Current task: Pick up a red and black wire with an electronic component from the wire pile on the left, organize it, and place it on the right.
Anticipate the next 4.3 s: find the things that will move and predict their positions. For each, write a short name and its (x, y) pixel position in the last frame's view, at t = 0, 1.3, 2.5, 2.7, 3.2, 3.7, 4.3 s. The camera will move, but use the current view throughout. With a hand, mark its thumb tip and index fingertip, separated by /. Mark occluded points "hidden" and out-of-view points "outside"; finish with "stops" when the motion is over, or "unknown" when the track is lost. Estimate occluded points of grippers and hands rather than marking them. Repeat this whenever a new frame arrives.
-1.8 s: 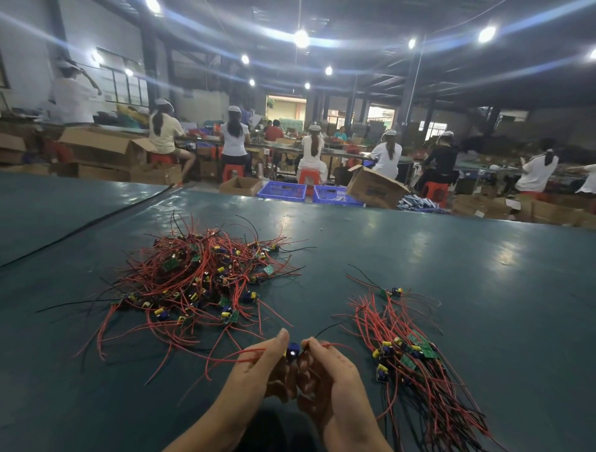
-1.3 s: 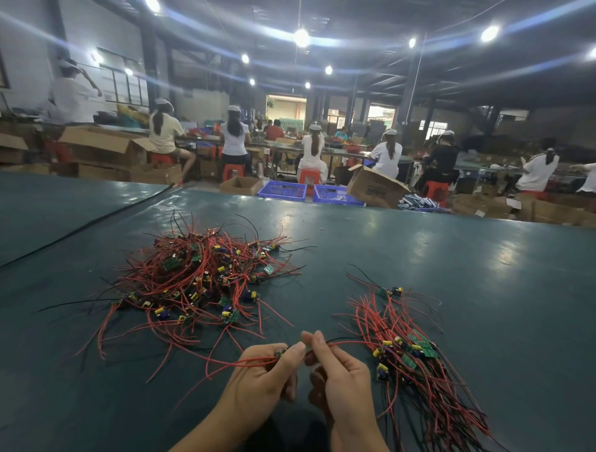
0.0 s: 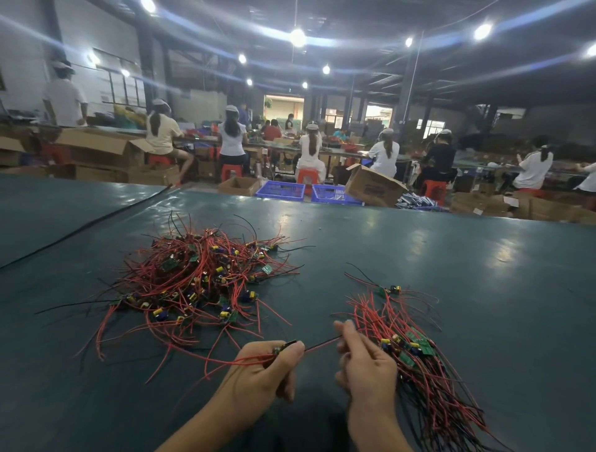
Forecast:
red and black wire with circuit board: (280, 349) hidden (381, 333) stops
red and black wire with circuit board: hidden (230, 316) (242, 330) (271, 339) (290, 355) (291, 343) (295, 346)
left hand: (301, 341)/(292, 388) (248, 343)/(249, 313) (252, 337)/(257, 309) (280, 355)/(281, 308) (296, 360)/(274, 369) (286, 330)/(305, 355) (304, 356)/(302, 347)
right hand: (343, 320)/(331, 324) (376, 322)/(367, 315) (310, 340)/(316, 326) (291, 349)/(288, 346) (299, 331)/(285, 340) (316, 329)/(300, 331) (317, 328)/(305, 337)

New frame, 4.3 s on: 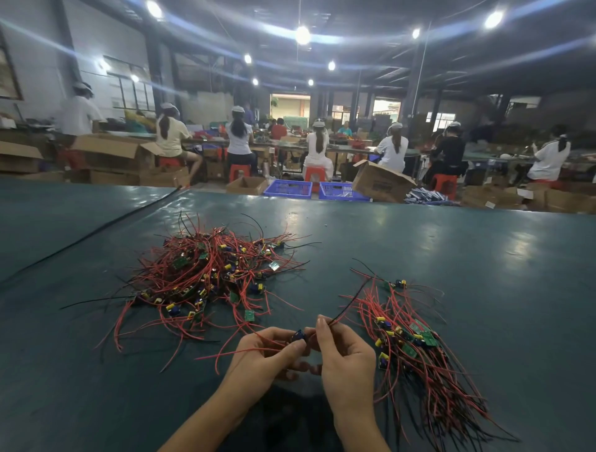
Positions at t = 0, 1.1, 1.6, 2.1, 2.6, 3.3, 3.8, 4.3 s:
red and black wire with circuit board: (299, 336) (282, 324) (273, 334) (298, 314) (287, 339) (290, 337) (281, 328) (344, 319)
left hand: (308, 345)/(306, 338) (291, 331)/(283, 331) (283, 319)/(279, 345) (296, 330)/(298, 347) (294, 324)/(283, 362) (299, 322)/(288, 361) (297, 327)/(293, 342) (282, 342)/(286, 324)
right hand: (320, 319)/(309, 328) (359, 309)/(346, 309) (302, 322)/(279, 344) (310, 321)/(298, 326) (333, 313)/(323, 314) (332, 315)/(319, 318) (290, 325)/(279, 347) (348, 316)/(336, 322)

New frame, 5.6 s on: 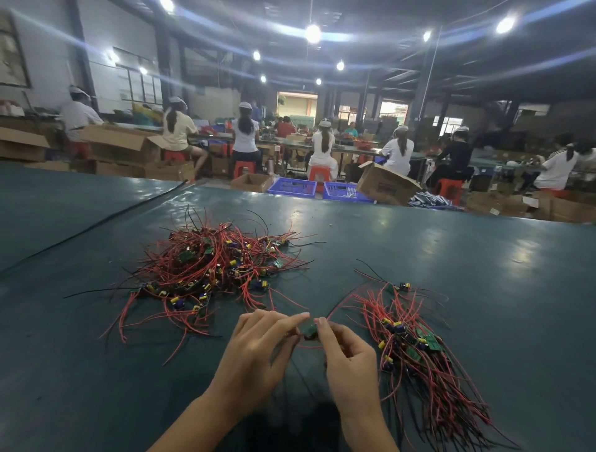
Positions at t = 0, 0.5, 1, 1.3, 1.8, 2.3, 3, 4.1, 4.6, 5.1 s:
red and black wire with circuit board: (310, 331) (330, 317) (308, 326) (303, 327) (307, 330) (305, 336) (304, 336) (272, 311) (300, 341) (302, 330)
left hand: (300, 336)/(308, 314) (306, 318)/(319, 338) (295, 327)/(309, 316) (297, 318)/(314, 325) (303, 321)/(316, 339) (309, 324)/(316, 349) (313, 327)/(315, 350) (267, 293)/(279, 330) unknown
right hand: (318, 319)/(307, 328) (338, 316)/(334, 312) (324, 319)/(311, 327) (314, 321)/(301, 327) (314, 324)/(314, 315) (329, 316)/(319, 316) (320, 315)/(310, 320) (367, 306)/(320, 311) (300, 321)/(294, 343) (305, 322)/(293, 337)

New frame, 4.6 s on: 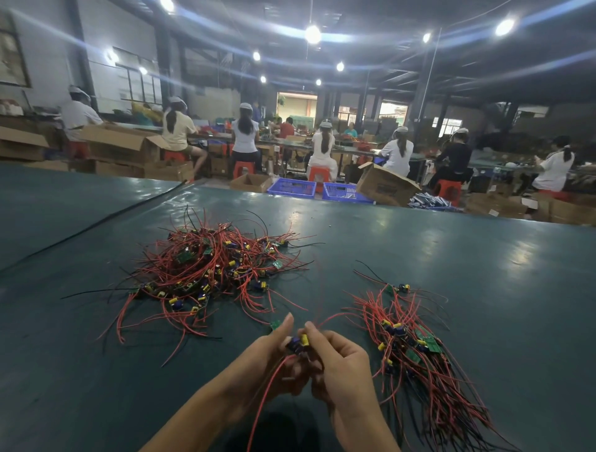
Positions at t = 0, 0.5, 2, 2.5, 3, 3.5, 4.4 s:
red and black wire with circuit board: (299, 343) (301, 332) (283, 328) (291, 340) (366, 313) (394, 304) (398, 336)
red and black wire with circuit board: (275, 324) (275, 324) (275, 324) (275, 324) (275, 324) (275, 324) (271, 337)
right hand: (300, 323)/(293, 345) (304, 324)/(292, 339) (321, 307)/(311, 329) (298, 317)/(283, 362) (380, 300)/(354, 305) (410, 296)/(387, 302) (322, 329)/(319, 314)

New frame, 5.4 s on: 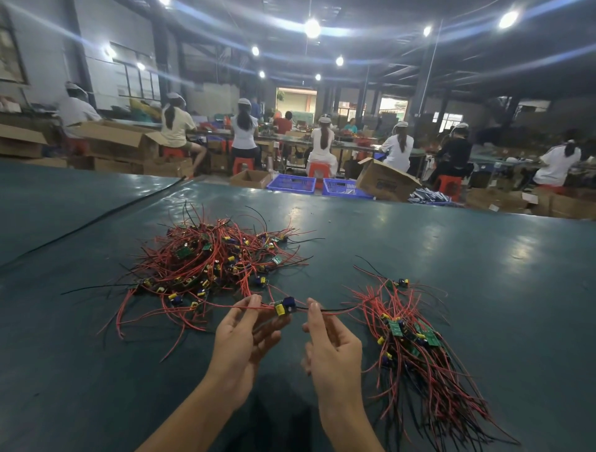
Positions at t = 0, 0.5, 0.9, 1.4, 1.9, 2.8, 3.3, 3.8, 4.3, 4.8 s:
red and black wire with circuit board: (286, 306) (282, 319) (294, 335) (293, 330) (292, 323) (281, 347) (305, 327) (308, 340) (305, 337) (281, 322)
left hand: (260, 295)/(265, 298) (281, 302)/(306, 321) (308, 315)/(308, 351) (299, 314)/(309, 341) (297, 318)/(307, 328) unknown
right hand: (310, 302)/(294, 313) (307, 309)/(286, 314) (358, 302)/(342, 305) (297, 311)/(281, 341) (372, 300)/(353, 302) (296, 313)/(285, 330) (326, 308)/(312, 324) (375, 304)/(375, 312) (316, 308)/(299, 320) (315, 302)/(300, 330)

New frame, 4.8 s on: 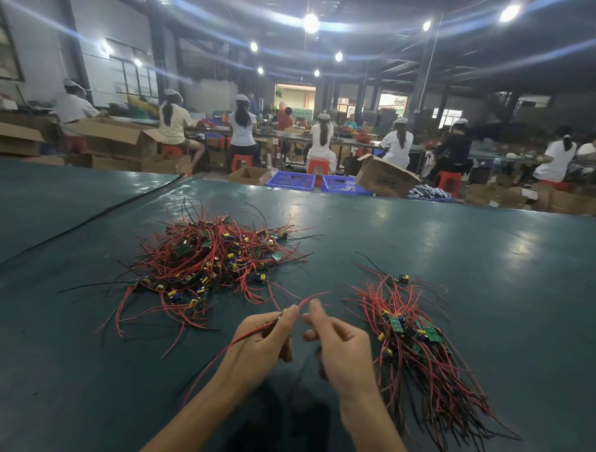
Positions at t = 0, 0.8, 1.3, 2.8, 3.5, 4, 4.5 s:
red and black wire with circuit board: (279, 319) (366, 318) hidden hidden hidden hidden hidden
red and black wire with circuit board: hidden hidden hidden (315, 323) (300, 337) (294, 332) (292, 335)
left hand: (299, 309)/(292, 348) (262, 314)/(260, 306) (216, 301)/(206, 288) (309, 343)/(293, 358) (305, 317)/(304, 354) (296, 312)/(308, 338) (296, 316)/(295, 352)
right hand: (313, 298)/(299, 327) (362, 297)/(358, 303) (319, 314)/(326, 301) (326, 311)/(315, 321) (351, 305)/(348, 307) (296, 313)/(285, 327) (374, 303)/(365, 303)

